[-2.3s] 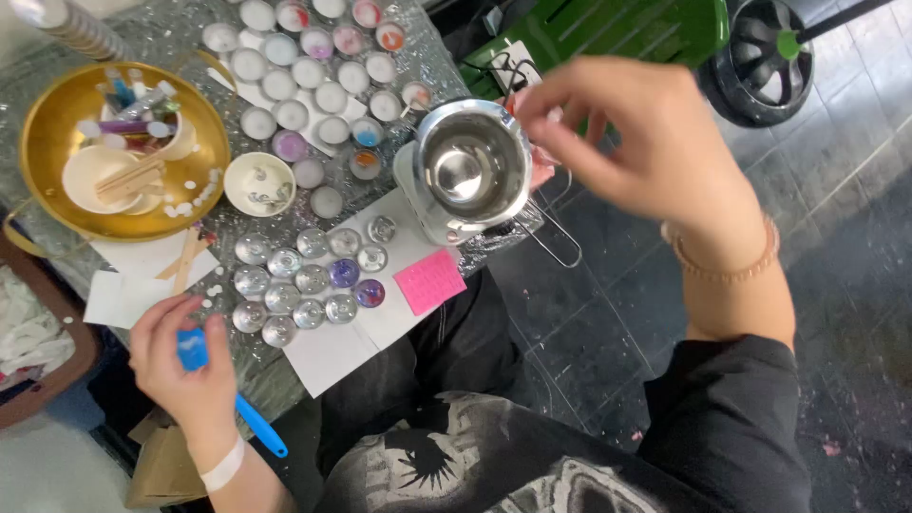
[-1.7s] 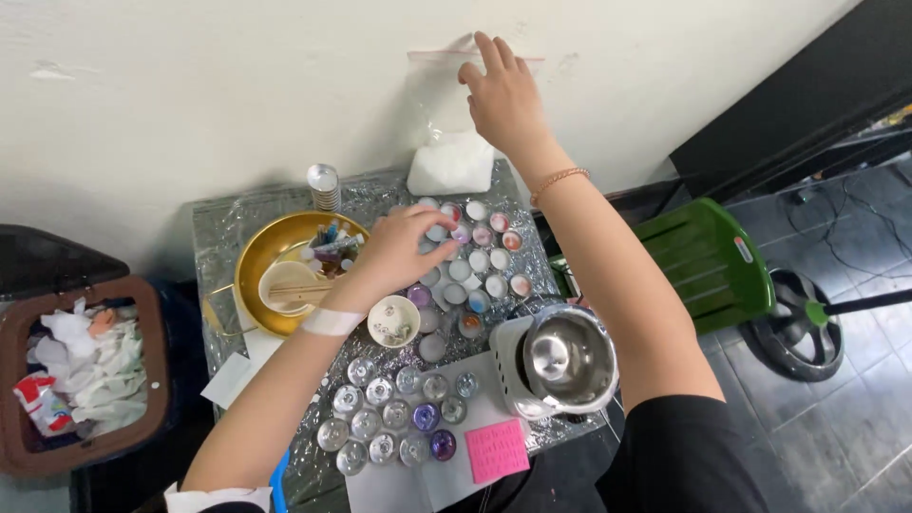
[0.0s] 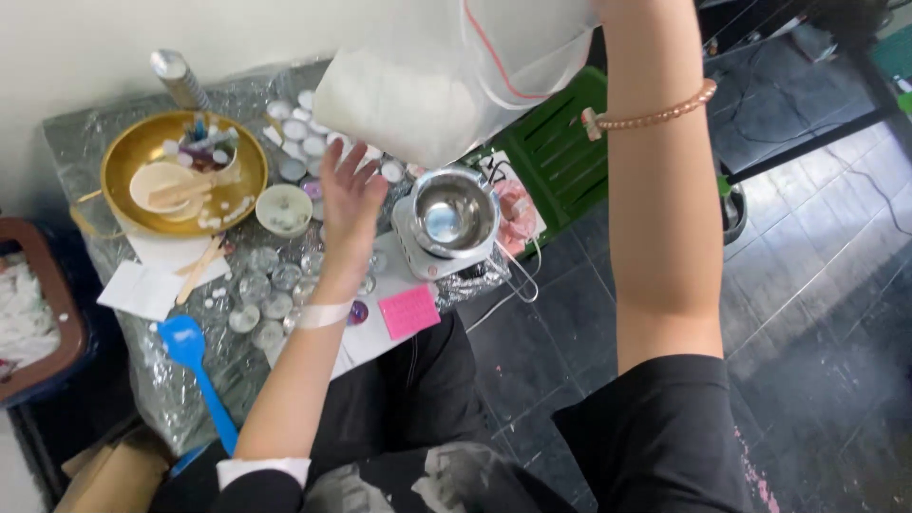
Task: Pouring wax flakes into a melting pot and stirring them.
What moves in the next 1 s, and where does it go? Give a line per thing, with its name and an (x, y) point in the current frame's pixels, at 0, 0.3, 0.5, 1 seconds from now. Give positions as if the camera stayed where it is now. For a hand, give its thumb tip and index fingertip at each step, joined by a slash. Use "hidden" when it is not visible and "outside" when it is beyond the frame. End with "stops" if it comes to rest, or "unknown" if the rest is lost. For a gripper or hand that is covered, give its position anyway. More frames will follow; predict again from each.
clear zip bag of white wax flakes: hidden (422, 143) (391, 168) (367, 173)
left hand: (374, 171)/(346, 143) (374, 198)/(351, 164) (351, 187)/(311, 152) (346, 183)/(287, 129)

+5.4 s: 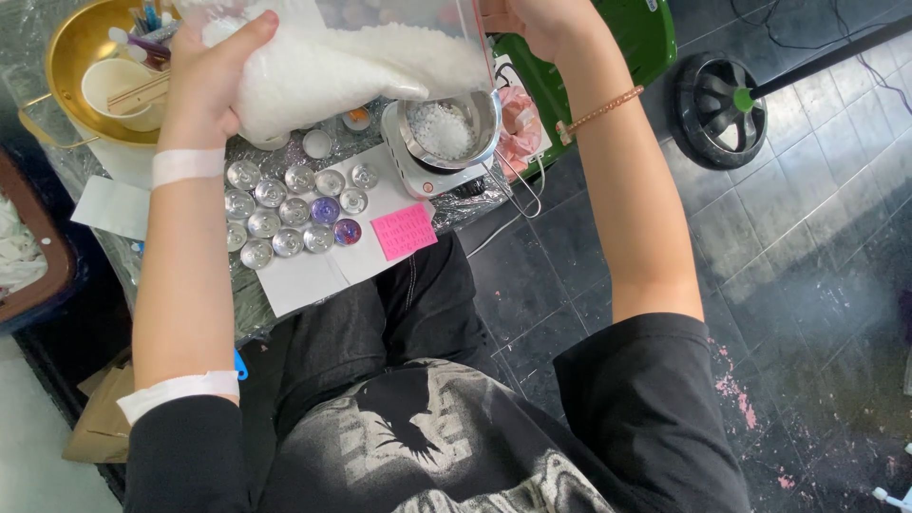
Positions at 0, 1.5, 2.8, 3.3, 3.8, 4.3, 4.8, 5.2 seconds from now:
clear zip bag of white wax flakes: (342, 60) (326, 77) hidden hidden outside outside outside outside
left hand: (273, 23)/outside (278, 124)/(300, 97) outside unknown

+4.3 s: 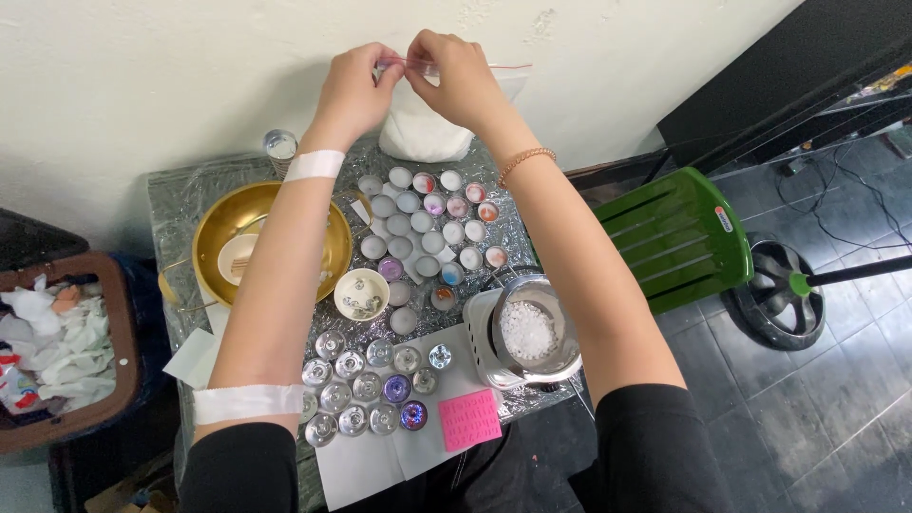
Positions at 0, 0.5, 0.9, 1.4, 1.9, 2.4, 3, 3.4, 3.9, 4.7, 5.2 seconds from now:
clear zip bag of white wax flakes: (428, 114) (425, 113) (424, 103) (422, 91) (432, 97) (440, 103) (422, 141) stops
steel melting pot with wire handle: (534, 328) (534, 328) (534, 328) (534, 328) (534, 328) (534, 328) (534, 328) (534, 328) (510, 290) (532, 286) (527, 295)
left hand: (400, 66)/(395, 60) (392, 72)/(377, 73) (382, 57)/(370, 54) (371, 43)/(359, 47) (400, 111)/(402, 57) (427, 94)/(396, 48) (396, 108)/(373, 85) (416, 322)/(419, 306) (519, 361)/(526, 350) (507, 359)/(517, 354) (415, 416)/(403, 353)
right hand: (407, 74)/(414, 60) (421, 78)/(430, 77) (430, 68)/(443, 59) (461, 70)/(480, 55) unknown

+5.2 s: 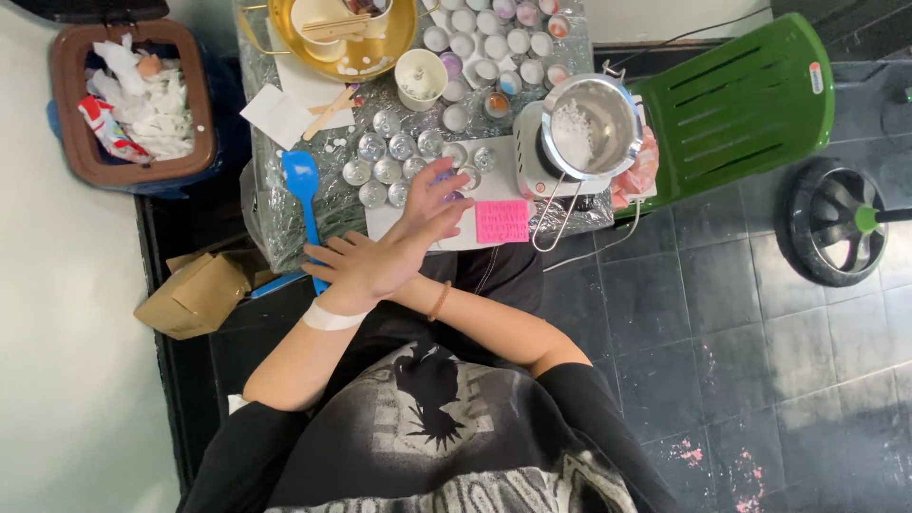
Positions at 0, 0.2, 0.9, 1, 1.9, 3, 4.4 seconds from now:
blue silicone spatula: (309, 222) (304, 207) (373, 207) (444, 215) (631, 166) (668, 150) (640, 174)
steel melting pot with wire handle: (590, 127) (590, 127) (590, 127) (590, 127) (606, 131) (609, 133) (613, 138)
left hand: (453, 211)/(450, 167) (390, 202)/(390, 176) (307, 223)/(291, 208) (315, 211)/(293, 192) (529, 201)/(555, 225) (526, 191)/(547, 224) (527, 206)/(517, 176)
right hand: (335, 286)/(306, 265) (336, 271)/(313, 252) (409, 220)/(408, 210) (507, 213)/(497, 205) (645, 179)/(636, 178) (703, 150)/(671, 154) (636, 188)/(635, 195)

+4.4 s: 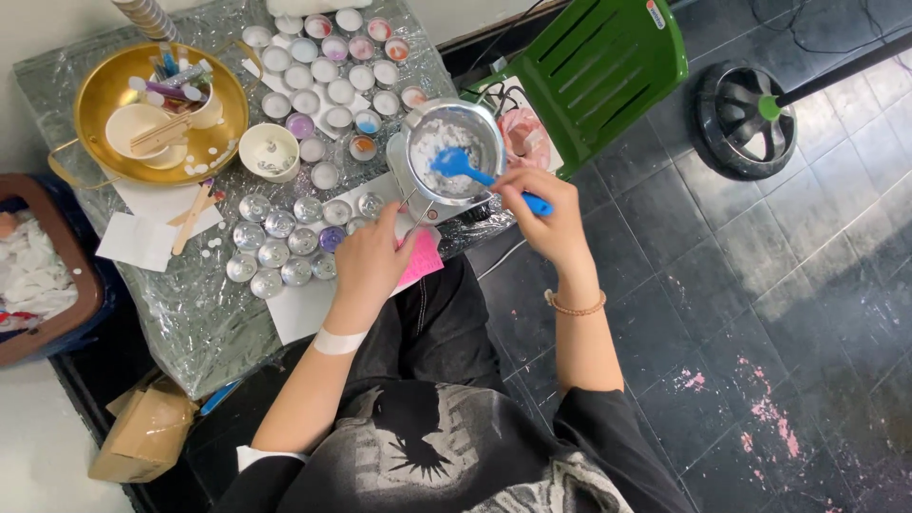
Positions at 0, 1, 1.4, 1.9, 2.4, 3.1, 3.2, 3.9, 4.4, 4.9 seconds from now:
blue silicone spatula: (487, 181) (496, 140) (479, 146) (493, 132) (485, 125) (469, 153) (470, 137) (491, 131) (487, 121) (472, 110)
left hand: (420, 233)/(399, 207) (403, 214)/(386, 192) (404, 214)/(385, 196) (406, 214)/(385, 200) (412, 215)/(389, 207) stops
right hand: (505, 185)/(508, 191) (517, 121)/(508, 144) (500, 130)/(493, 153) (504, 115)/(502, 136) (484, 125)/(495, 124) (499, 111)/(484, 133) (489, 100)/(483, 123) (507, 65)/(494, 106) (496, 64)/(487, 108) (482, 45)/(471, 94)

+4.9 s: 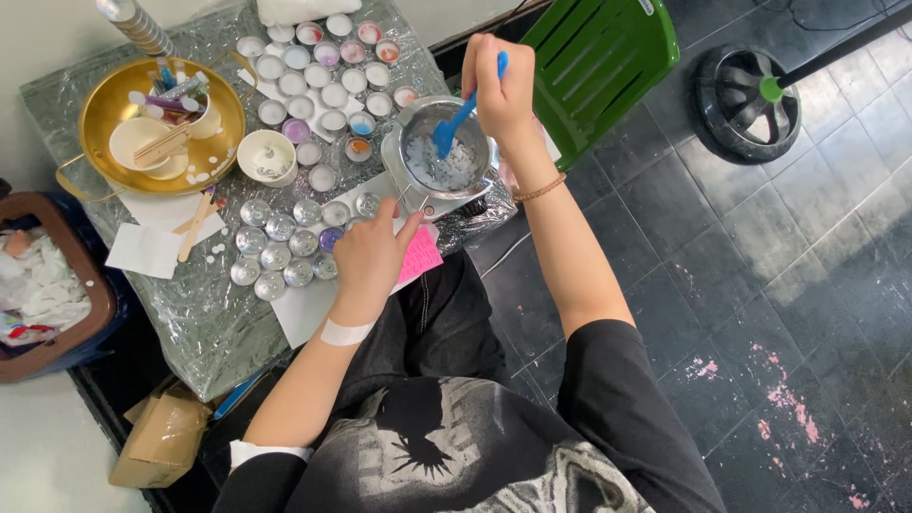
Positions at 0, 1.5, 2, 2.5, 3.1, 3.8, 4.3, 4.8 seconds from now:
blue silicone spatula: (467, 108) (486, 159) (474, 170) (507, 159) (490, 145) (462, 135) (484, 118) (473, 137)
right hand: (473, 43)/(466, 92) (513, 106)/(498, 145) (504, 157)/(500, 165) (526, 141)/(522, 141) (500, 116)/(502, 125) (477, 88)/(481, 101) (502, 77)/(496, 96) (504, 76)/(498, 97)

